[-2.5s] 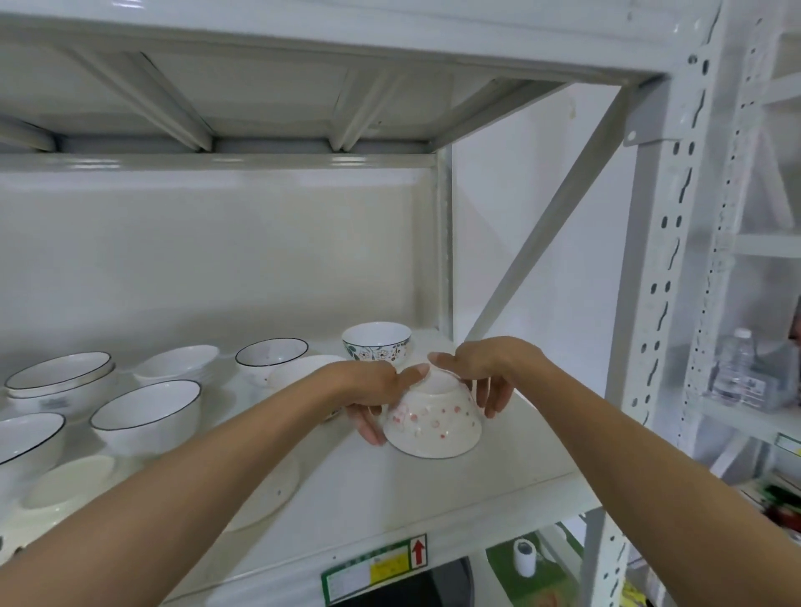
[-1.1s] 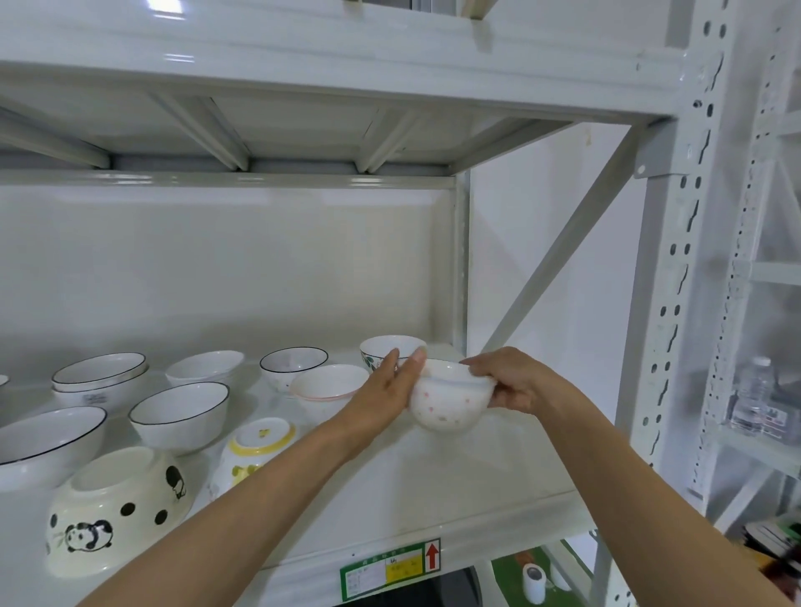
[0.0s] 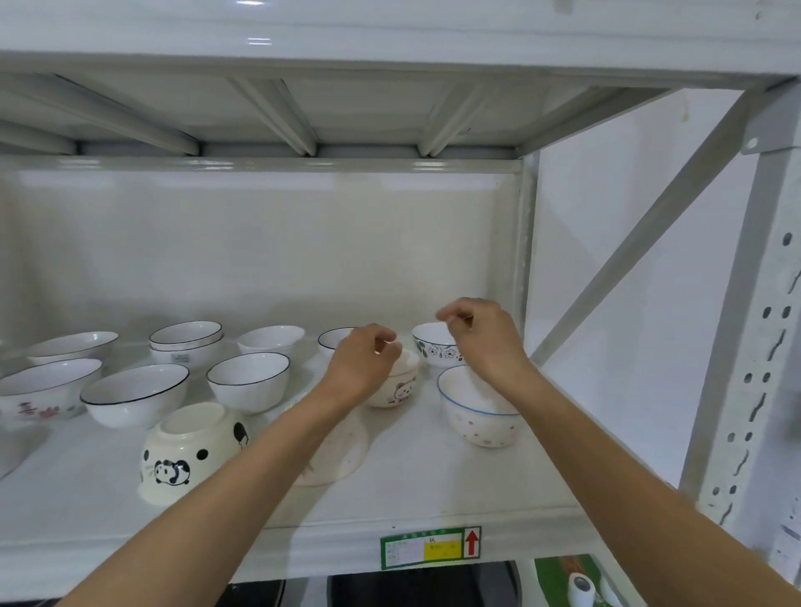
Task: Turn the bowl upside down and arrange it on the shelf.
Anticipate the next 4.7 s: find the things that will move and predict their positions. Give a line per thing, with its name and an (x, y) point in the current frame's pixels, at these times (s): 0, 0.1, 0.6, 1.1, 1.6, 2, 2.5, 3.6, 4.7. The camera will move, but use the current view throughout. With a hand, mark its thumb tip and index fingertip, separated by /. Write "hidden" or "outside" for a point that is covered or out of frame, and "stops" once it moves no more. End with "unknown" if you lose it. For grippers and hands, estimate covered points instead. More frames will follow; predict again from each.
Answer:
yellow-rimmed pineapple bowl: (333, 451) (333, 451) (302, 456) (265, 430) (217, 355) (264, 421) (308, 429) (345, 423) (345, 423)
cream panda bowl: (192, 452) (192, 452) (192, 452) (192, 452) (192, 452) (192, 452) (192, 452) (190, 458) (158, 431)
left hand: (396, 341)/(395, 335) (367, 341)/(364, 334) (313, 397)/(291, 430) (320, 378)/(295, 386) (300, 378)/(265, 323) (298, 453)/(292, 360) (321, 463)/(315, 402) (168, 404)/(148, 462) (105, 419)/(136, 387)
right hand: (456, 316)/(436, 316) (415, 325)/(398, 330) (336, 379)/(360, 430) (335, 365)/(357, 398) (352, 306)/(353, 344) (365, 401)/(357, 396) (382, 400)/(364, 397) (194, 412)/(214, 437) (212, 407)/(207, 419)

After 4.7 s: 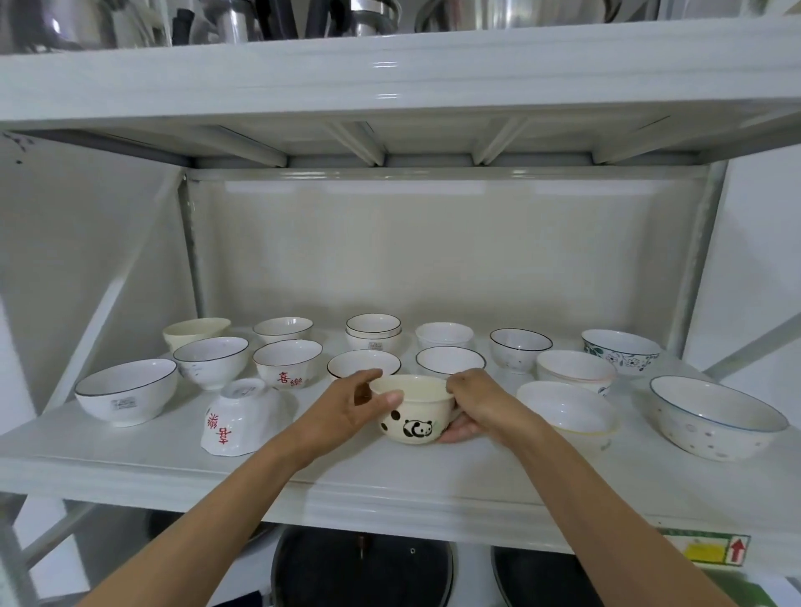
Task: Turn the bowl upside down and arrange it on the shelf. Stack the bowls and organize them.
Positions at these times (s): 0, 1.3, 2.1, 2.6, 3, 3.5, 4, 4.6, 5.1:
cream panda bowl: (413, 408) (440, 412) stops
red-rimmed bowl with red characters: (245, 417) (237, 416) (211, 371) (218, 389) (232, 403) (219, 389) stops
dark-rimmed white bowl with label: (126, 392) (126, 392) (126, 392) (126, 392) (126, 392) (126, 392) (126, 392) (105, 364) (146, 299)
left hand: (406, 394)/(386, 369) (223, 372)/(212, 415) (234, 372)/(216, 349) (224, 374)/(240, 361) (238, 397)/(245, 405) (224, 354)/(223, 364) (97, 356)/(93, 373) (104, 342)/(103, 366) (143, 300)/(143, 304)
right hand: (452, 392)/(442, 402) (274, 377)/(285, 409) (281, 336)/(282, 358) (302, 383)/(296, 389) (313, 393)/(299, 394) (271, 343)/(271, 356) (173, 362)/(181, 375) (150, 350)/(151, 356) (199, 299)/(201, 302)

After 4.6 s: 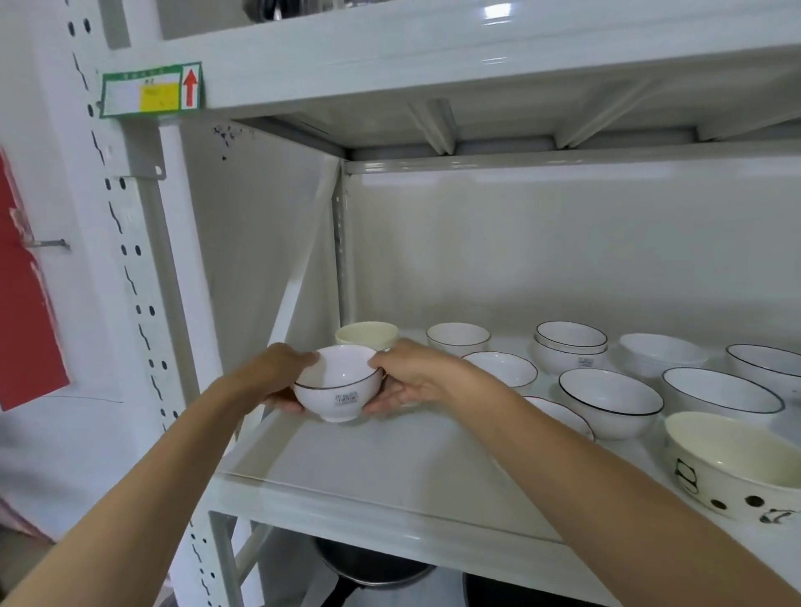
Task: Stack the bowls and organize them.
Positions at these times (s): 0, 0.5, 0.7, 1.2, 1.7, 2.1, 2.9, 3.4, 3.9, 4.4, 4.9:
dark-rimmed white bowl with label: (338, 383) (359, 308) (363, 309) (364, 324) stops
dark-rimmed bowl with blue flowers: (405, 371) (405, 371) (405, 371) (405, 371) (405, 371) (407, 374) (363, 307) (366, 317) stops
red-rimmed bowl with red characters: (502, 372) (502, 372) (502, 372) (502, 372) (502, 372) (502, 372) (502, 372) (502, 372) (502, 372) (494, 374) (477, 312)
left hand: (317, 354)/(312, 380) (335, 307)/(333, 310) (338, 310)/(340, 312) (335, 326)/(338, 329) (366, 319)/(352, 337) (378, 369)/(379, 383) (332, 303)/(336, 310) (336, 312)/(337, 315) (418, 312)/(408, 330) (479, 375)/(469, 388) (457, 306)/(456, 324)
right hand: (373, 367)/(370, 372) (392, 306)/(386, 308) (398, 306)/(391, 309) (398, 325)/(399, 322) (419, 327)/(420, 327) (432, 360)/(432, 357) (402, 297)/(394, 303) (401, 312)/(398, 314) (448, 299)/(450, 312) (514, 375)/(525, 378) (506, 311)/(503, 319)

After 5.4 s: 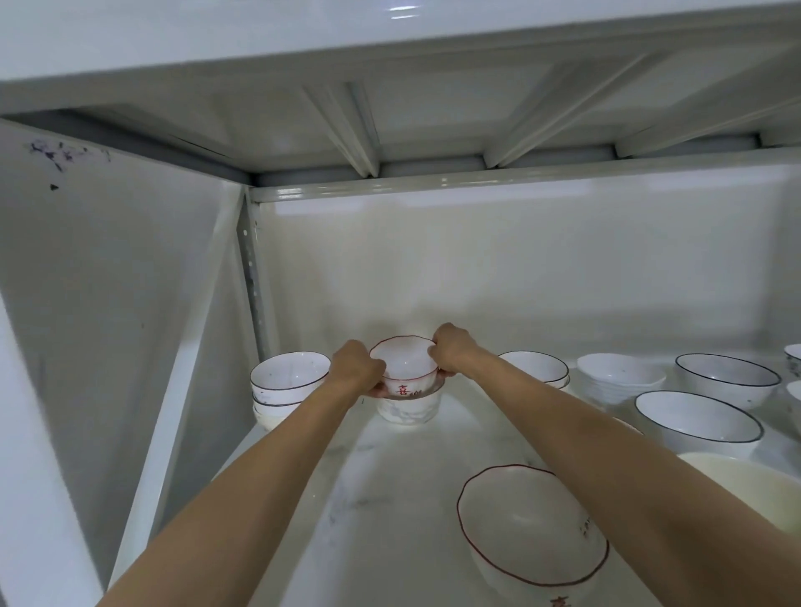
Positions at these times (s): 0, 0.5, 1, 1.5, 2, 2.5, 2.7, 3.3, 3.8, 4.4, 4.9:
red-rimmed bowl with red characters: (532, 534) (532, 534) (532, 534) (550, 548) (457, 407) (405, 360) (408, 368) (419, 370) stops
red-rimmed bowl with red characters: (404, 365) (409, 379) (413, 390) stops
black-rimmed round white bowl: (595, 455) (595, 455) (595, 455) (595, 455) (595, 455) (595, 455) (595, 455) (595, 455) (639, 466) (611, 387) (560, 341)
left hand: (375, 368)/(373, 367) (370, 383)/(378, 387) (441, 408)/(424, 419) (485, 518)/(483, 532) (418, 368)/(421, 393) (374, 371)/(375, 374) (370, 372)/(369, 370) (422, 355)/(420, 355) (580, 430)/(547, 447) (536, 373)/(531, 384) (501, 346)/(498, 343)
right hand: (442, 354)/(437, 359) (441, 369)/(441, 366) (456, 392)/(464, 394) (499, 477)/(494, 478) (458, 374)/(475, 382) (435, 338)/(438, 342) (442, 352)/(443, 350) (469, 348)/(471, 353) (605, 409)/(623, 409) (592, 361)/(608, 368) (567, 332)/(566, 337)

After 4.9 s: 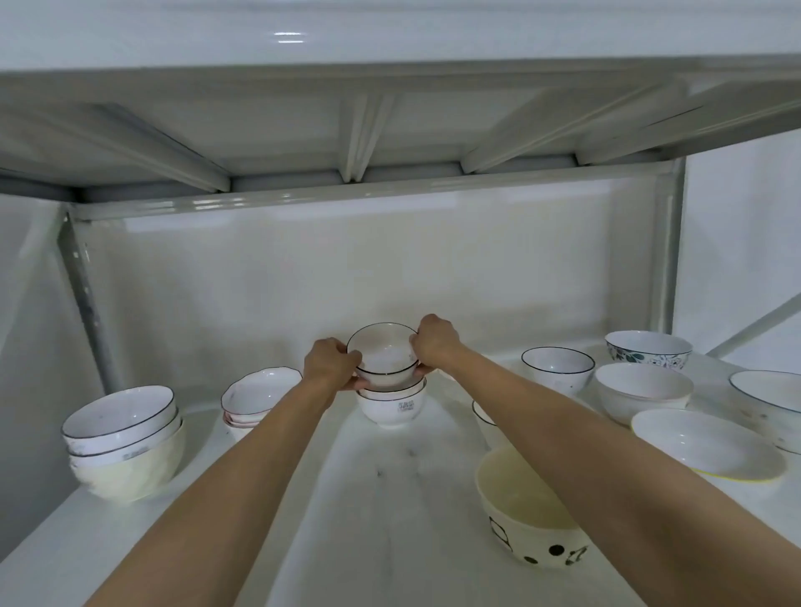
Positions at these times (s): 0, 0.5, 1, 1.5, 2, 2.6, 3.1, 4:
cream panda bowl: (528, 511) (528, 511) (528, 511) (528, 511) (549, 482) (531, 380) (524, 402) (489, 322)
black-rimmed round white bowl: (384, 354) (387, 368) (407, 366) stops
black-rimmed tapered white bowl: (489, 426) (489, 426) (489, 426) (489, 426) (489, 426) (489, 426) (489, 426) (505, 353)
left hand: (354, 360)/(354, 357) (354, 370)/(354, 372) (422, 341)/(414, 348) (515, 461)/(483, 485) (487, 474)/(503, 478) (485, 373)/(484, 375) (480, 399)/(478, 392) (464, 325)/(462, 339)
right hand: (420, 340)/(417, 345) (428, 366)/(422, 358) (444, 338)/(448, 345) (526, 433)/(562, 437) (556, 453)/(539, 458) (543, 352)/(535, 356) (541, 389)/(541, 383) (516, 323)/(509, 320)

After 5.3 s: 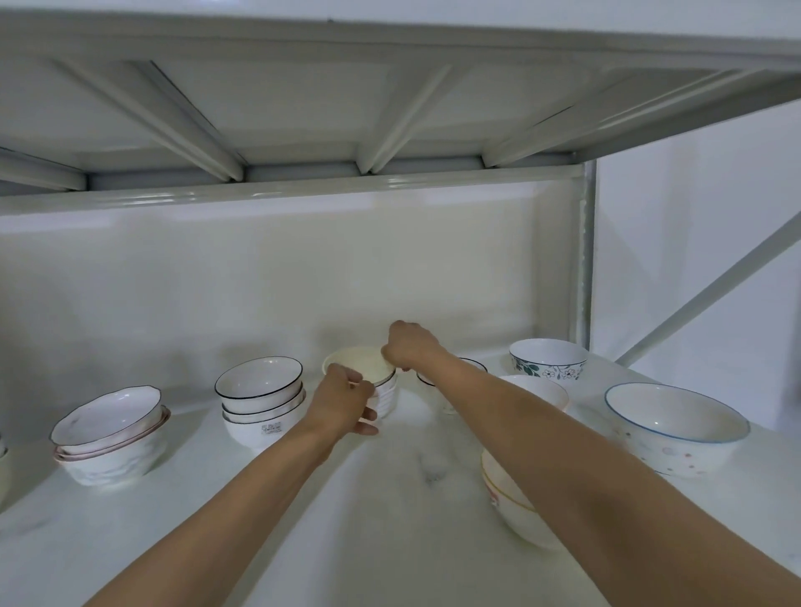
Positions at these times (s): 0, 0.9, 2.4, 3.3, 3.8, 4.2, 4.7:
yellow-rimmed pineapple bowl: (516, 503) (550, 488) (528, 387) (486, 330) (453, 344) (452, 352) (454, 355)
pink-rimmed cartoon bowl: (538, 392) (538, 392) (538, 392) (496, 366) (461, 369) (458, 375) (454, 377)
left hand: (369, 385)/(362, 380) (497, 468)/(506, 467) (488, 388)/(490, 398) (461, 333)/(463, 356) (435, 355)/(436, 367) (435, 371)/(437, 375) (449, 396)/(446, 408)
right hand: (400, 350)/(398, 353) (556, 467)/(550, 457) (536, 358)/(552, 365) (511, 321)/(514, 330) (485, 340)/(476, 345) (486, 352)/(479, 354) (489, 333)/(493, 341)

